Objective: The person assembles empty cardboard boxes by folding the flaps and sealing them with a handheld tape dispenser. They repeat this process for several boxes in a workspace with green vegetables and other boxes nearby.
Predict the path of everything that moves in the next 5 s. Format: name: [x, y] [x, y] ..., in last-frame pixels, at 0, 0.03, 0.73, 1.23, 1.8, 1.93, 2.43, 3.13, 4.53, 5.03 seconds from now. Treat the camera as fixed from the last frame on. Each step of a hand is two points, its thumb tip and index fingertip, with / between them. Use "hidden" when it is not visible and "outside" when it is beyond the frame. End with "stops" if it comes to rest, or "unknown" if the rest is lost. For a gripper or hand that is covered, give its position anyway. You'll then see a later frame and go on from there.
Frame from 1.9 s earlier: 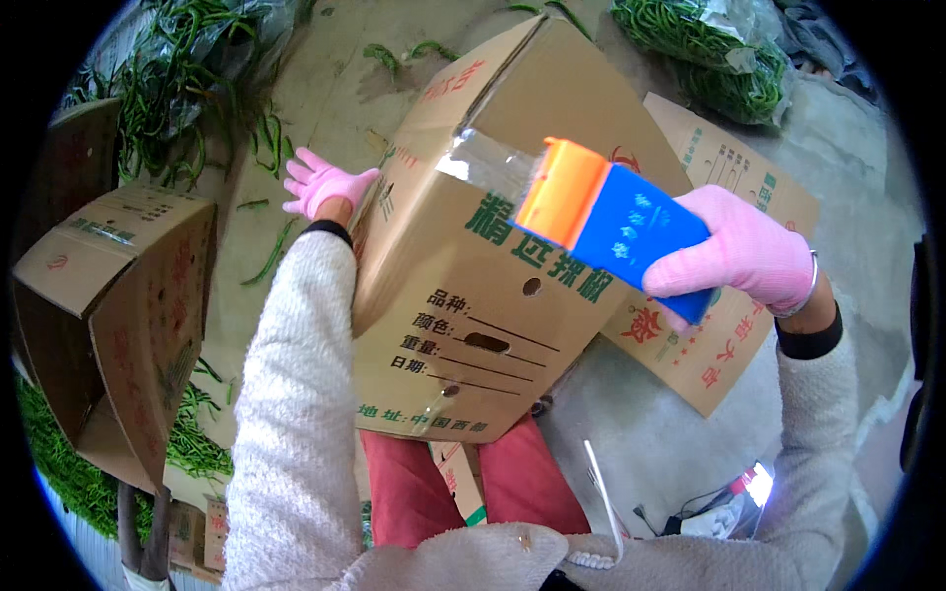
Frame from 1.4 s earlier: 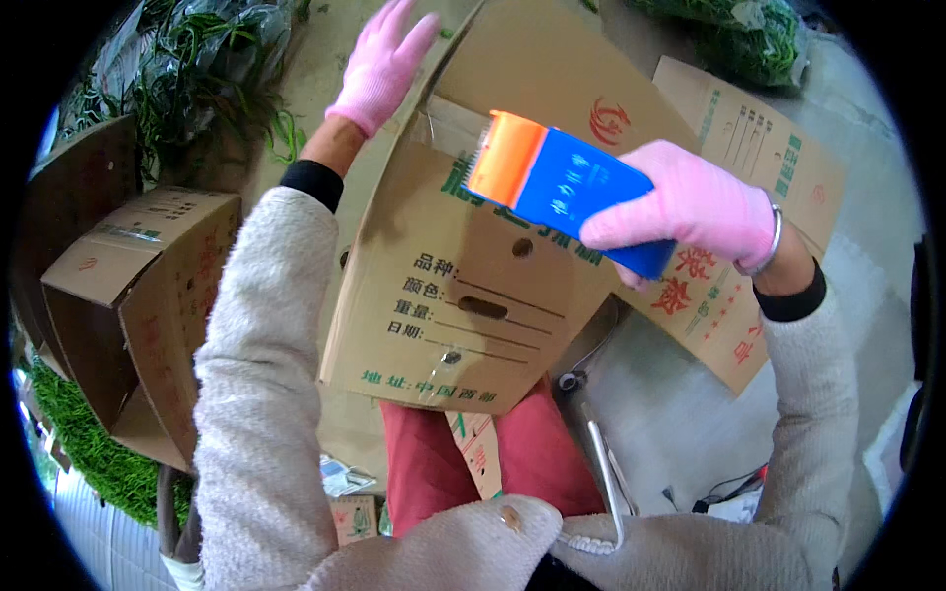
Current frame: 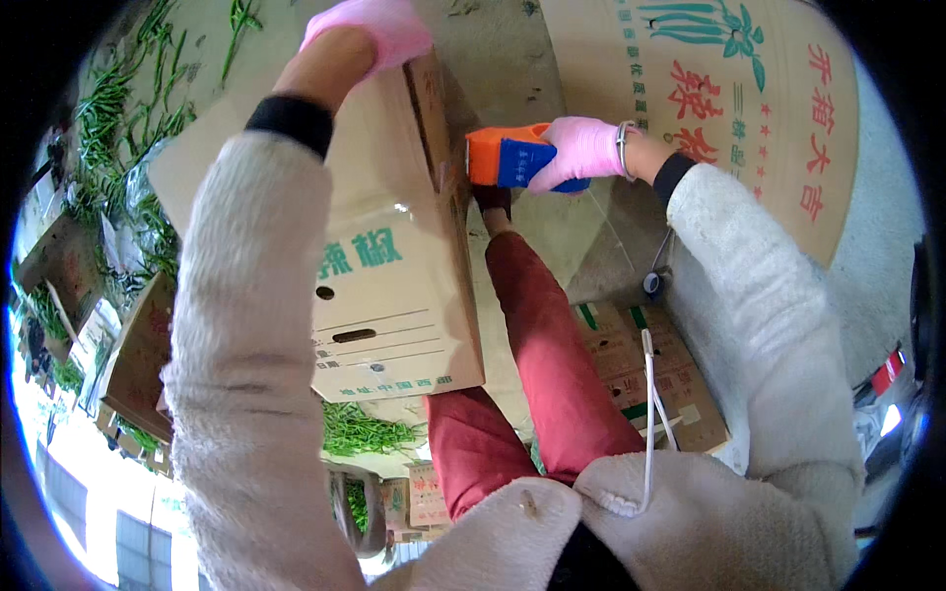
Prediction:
printed brown cardboard box: [362, 236] [353, 245] [377, 394] [413, 370] [447, 354] [448, 354] [395, 415] [415, 412] [438, 416] [442, 409]
orange and blue tape dispenser: [514, 158] [508, 168] [480, 392] [456, 287] [400, 274] [403, 270] [384, 265] [323, 335] [394, 424] [403, 423]
left hand: [413, 51]/[384, 43] [401, 59]/[372, 55] [440, 490]/[432, 491] [465, 476]/[460, 474] [499, 460]/[495, 452] [506, 459]/[497, 447] [358, 357]/[345, 353] [364, 385]/[358, 366] [384, 420]/[395, 411] [379, 425]/[392, 417]
right hand: [533, 199]/[560, 186] [533, 207]/[560, 192] [504, 396]/[505, 393] [474, 281]/[474, 281] [407, 260]/[406, 261] [408, 258]/[410, 257] [405, 269]/[405, 267] [310, 329]/[314, 331] [391, 429]/[389, 429] [405, 429]/[404, 429]

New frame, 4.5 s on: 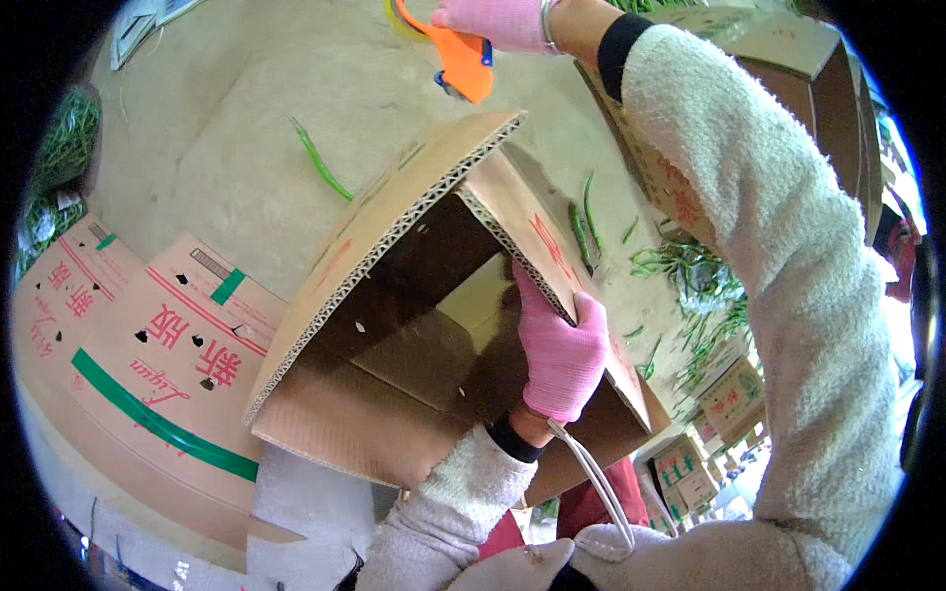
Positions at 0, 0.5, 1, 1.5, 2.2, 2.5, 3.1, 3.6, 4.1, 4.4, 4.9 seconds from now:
printed brown cardboard box: [443, 318] [427, 300] [430, 307] [412, 317] [418, 328] [417, 343] [443, 356] [456, 358] [482, 363] [539, 378] [546, 363]
orange and blue tape dispenser: [455, 52] [417, 39] [456, 84] [381, 122] [337, 178] [398, 7] [507, 118] [519, 164] [609, 302] [672, 329] [691, 395]
left hand: [575, 299]/[532, 260] [590, 303]/[539, 251] [593, 301]/[541, 247] [567, 311]/[515, 252] [567, 309]/[520, 256] [585, 307]/[520, 256] [426, 147]/[458, 156] [382, 212]/[401, 185] [532, 151]/[501, 113] [525, 274]/[489, 199] [612, 418]/[611, 374]
right hand: [459, 29]/[463, 23] [401, 18]/[402, 16] [483, 83]/[473, 71] [416, 126]/[406, 117] [392, 173]/[378, 159] [414, 52]/[440, 40] [472, 158]/[478, 146] [511, 205]/[530, 202] [594, 327]/[602, 319] [654, 333]/[649, 323] [685, 392]/[679, 381]

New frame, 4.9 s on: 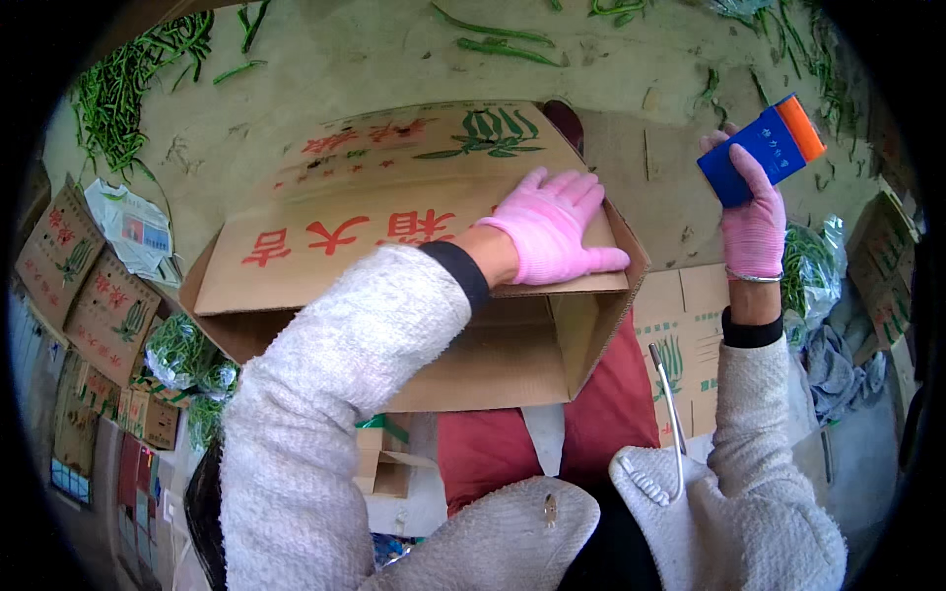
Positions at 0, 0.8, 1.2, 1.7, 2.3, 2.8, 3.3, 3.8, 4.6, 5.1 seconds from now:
printed brown cardboard box: [421, 259] [442, 259] [460, 244] [431, 255] [413, 277] [411, 273] [391, 279] [394, 287] [395, 241] [379, 146]
orange and blue tape dispenser: [761, 151] [703, 174] [709, 186] [710, 194] [690, 172] [700, 177] [689, 164] [695, 217] [722, 36] outside
left hand: [606, 256]/[593, 188] [290, 220]/[298, 195] [515, 227]/[514, 168] [438, 211]/[430, 165] [261, 222]/[259, 207] [205, 214]/[218, 211] [192, 214]/[225, 203] [273, 361]/[290, 341] [232, 298]/[223, 280] [187, 280]/[192, 247]
right hand: [738, 151]/[732, 133] [672, 187]/[671, 175] [682, 198]/[677, 182] [683, 203]/[678, 192] [659, 194]/[653, 186] [668, 198]/[665, 188] [667, 199]/[653, 187] [672, 243]/[656, 231] [682, 81]/[686, 66] outside

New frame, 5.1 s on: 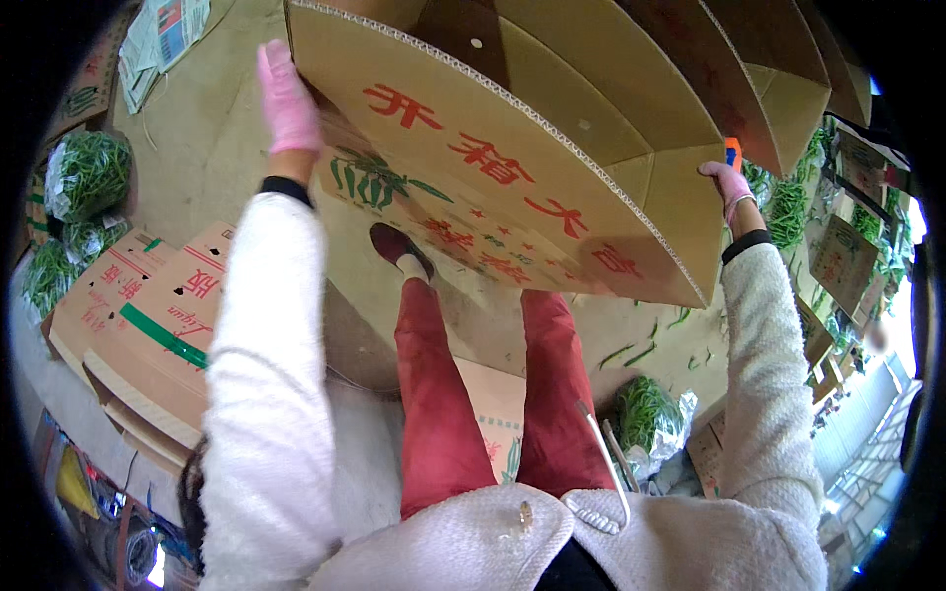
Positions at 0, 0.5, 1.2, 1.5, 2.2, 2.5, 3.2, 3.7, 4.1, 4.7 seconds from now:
printed brown cardboard box: [517, 140] [553, 161] [551, 151] [578, 131] [481, 265] [470, 264] hidden hidden hidden hidden
orange and blue tape dispenser: [732, 155] [734, 149] [698, 154] [700, 168] [597, 311] [612, 287] [695, 81] hidden outside outside
left hand: [260, 59]/[277, 48] [401, 100]/[353, 95] [570, 250]/[538, 251] [564, 278]/[538, 275] [228, 225]/[232, 234] [276, 201]/[251, 191] unknown
right hand: [699, 165]/[698, 168] [702, 156]/[699, 158] [666, 137]/[693, 126] [669, 166]/[669, 178] [572, 316]/[580, 323] [584, 294]/[591, 298] [640, 98]/[658, 133] unknown

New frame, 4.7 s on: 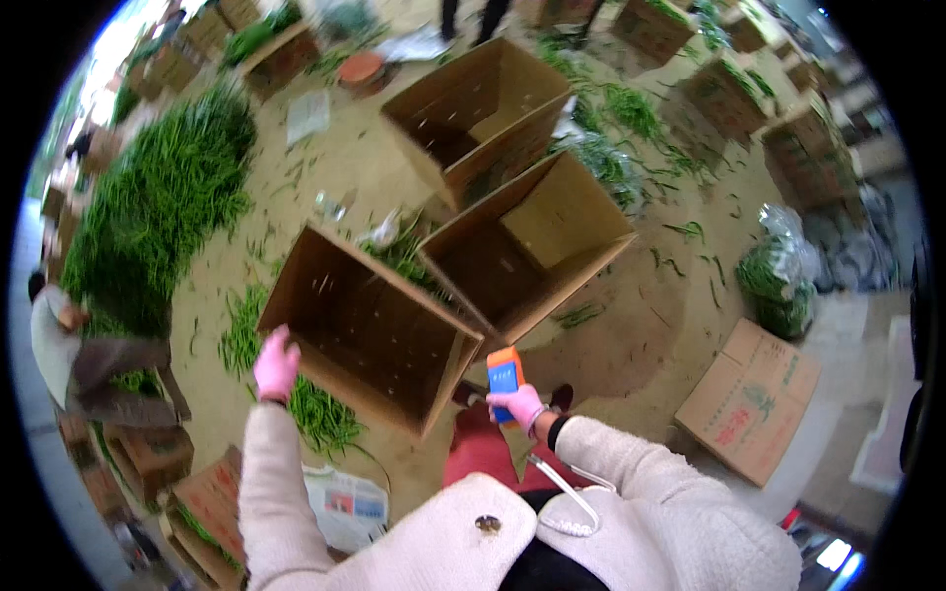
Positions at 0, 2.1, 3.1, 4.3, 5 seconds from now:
printed brown cardboard box: [370, 332] hidden [559, 348] stops
orange and blue tape dispenser: [504, 383] [777, 501] [803, 514] stops
flattened printed cardboard box: [748, 400] [748, 400] [757, 399] [750, 368] [753, 395]
left hand: [294, 347]/[284, 329] [724, 338]/[720, 333] [749, 358]/[742, 352] [715, 393]/[708, 384] [691, 316]/[678, 328]
right hand: [487, 398]/[491, 401] [758, 496]/[758, 507] [762, 452]/[765, 454] [777, 392]/[772, 397] [845, 429]/[834, 422]

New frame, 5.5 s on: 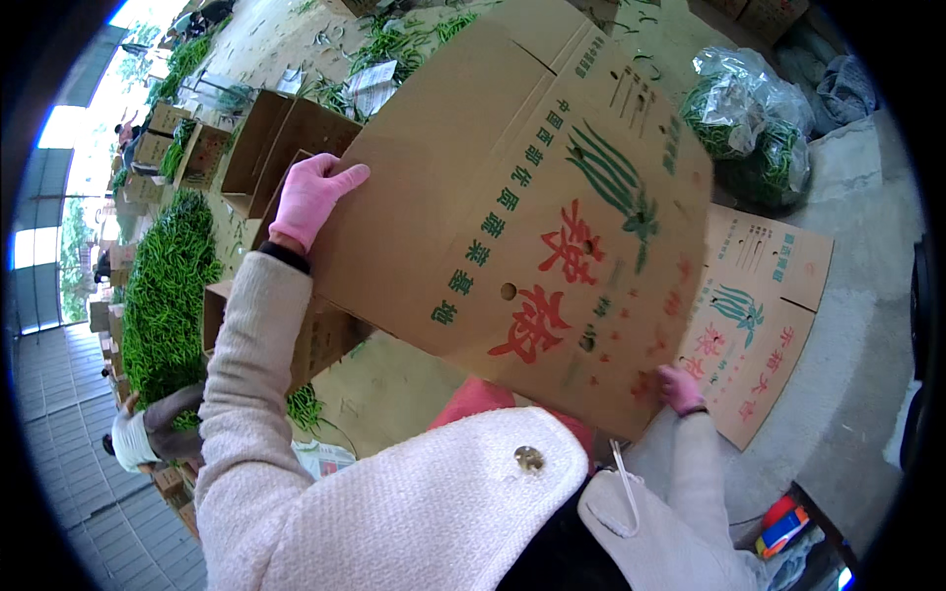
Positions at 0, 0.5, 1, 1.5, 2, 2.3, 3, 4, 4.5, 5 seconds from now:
flattened printed cardboard box: [532, 222] [570, 243] [563, 252] [536, 260] [549, 229] [560, 251] [519, 266] [539, 239] [552, 239] [558, 220]
left hand: [365, 169]/[353, 182] [574, 372]/[560, 362] [576, 245]/[562, 220] [525, 230]/[515, 213] [536, 236]/[530, 217] [529, 244]/[529, 228] [481, 275]/[475, 265] [541, 270]/[529, 254] [557, 242]/[535, 200] [560, 220]/[539, 183]
right hand: [661, 367]/[655, 361] [579, 275]/[579, 273] [558, 286]/[566, 276] [560, 300]/[573, 297] [548, 273]/[549, 271] [580, 277]/[587, 272] [508, 293]/[517, 274] [529, 207]/[526, 187] [543, 192]/[529, 168] [558, 202]/[544, 173]

